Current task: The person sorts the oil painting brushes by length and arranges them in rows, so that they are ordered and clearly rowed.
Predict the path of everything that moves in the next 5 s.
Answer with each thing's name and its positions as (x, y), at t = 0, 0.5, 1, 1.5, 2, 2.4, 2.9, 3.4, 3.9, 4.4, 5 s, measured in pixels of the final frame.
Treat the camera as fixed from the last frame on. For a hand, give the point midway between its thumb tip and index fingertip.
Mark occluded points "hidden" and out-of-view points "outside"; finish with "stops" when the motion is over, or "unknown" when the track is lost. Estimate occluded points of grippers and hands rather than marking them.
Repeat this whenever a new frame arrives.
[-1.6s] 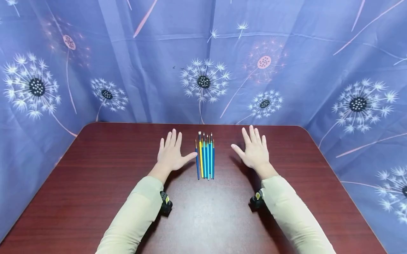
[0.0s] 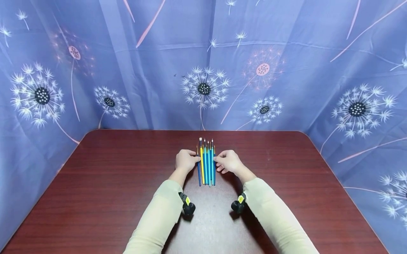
short dark blue paintbrush: (215, 166) (214, 166) (216, 165) (217, 165) (218, 163) (219, 161) (224, 159) (234, 150) (244, 146) (246, 143) (248, 145)
right hand: (216, 160) (216, 163) (218, 163) (219, 163) (220, 162) (222, 162) (227, 159) (237, 151) (246, 147) (249, 144) (251, 144)

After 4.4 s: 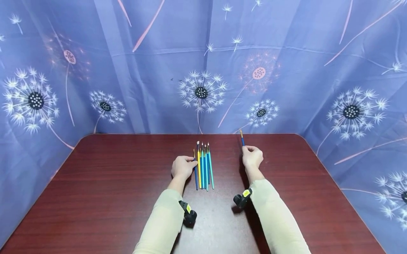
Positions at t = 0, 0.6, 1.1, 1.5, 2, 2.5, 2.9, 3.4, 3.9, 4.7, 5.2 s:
right hand: (246, 147) (248, 147) (248, 147) (248, 148) (248, 148) (251, 147) (249, 147) (237, 149) (220, 154) (214, 161) (216, 161)

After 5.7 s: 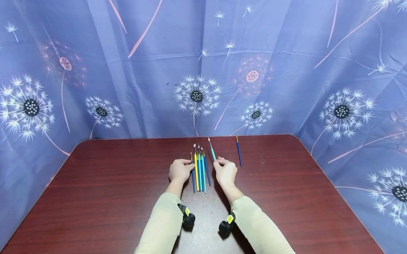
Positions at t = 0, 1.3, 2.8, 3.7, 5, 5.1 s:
long mint green paintbrush: (216, 162) (235, 165) (248, 186) (244, 185) stops
right hand: (218, 160) (236, 165) (250, 187) (251, 191) (240, 173) (239, 172)

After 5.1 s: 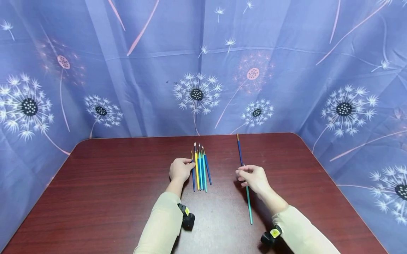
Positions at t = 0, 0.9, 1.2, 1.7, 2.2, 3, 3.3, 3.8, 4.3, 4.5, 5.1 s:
fine-tipped dark blue paintbrush: (208, 167) (208, 167) (208, 167) (208, 167) (208, 167) (208, 164) (208, 163) (210, 160) (212, 156) (213, 154) (221, 153)
right hand: (239, 171) (220, 162) (216, 159) (210, 156) (208, 160) (209, 160) (209, 159) (211, 157) (213, 154) (215, 154) (222, 153)

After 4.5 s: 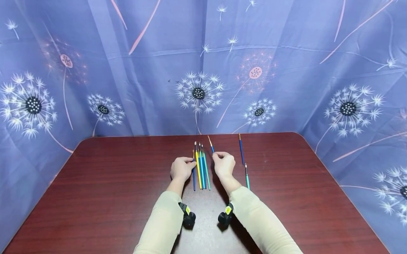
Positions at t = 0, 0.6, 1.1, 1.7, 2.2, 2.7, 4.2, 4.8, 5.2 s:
fine-tipped dark blue paintbrush: (215, 154) (222, 153) (230, 152) (241, 151) (249, 152) (251, 152) (244, 148) stops
right hand: (216, 153) (224, 152) (232, 153) (242, 150) (252, 147) (253, 147) (246, 145) stops

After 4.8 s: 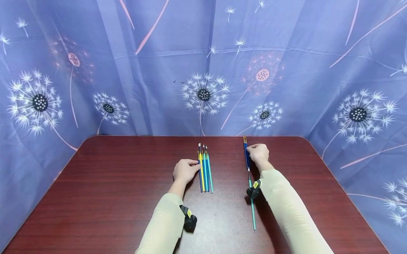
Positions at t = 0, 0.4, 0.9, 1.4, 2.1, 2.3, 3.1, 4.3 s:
right hand: (250, 148) (250, 148) (249, 149) (246, 150) (234, 154) (231, 155) (219, 159) (213, 167)

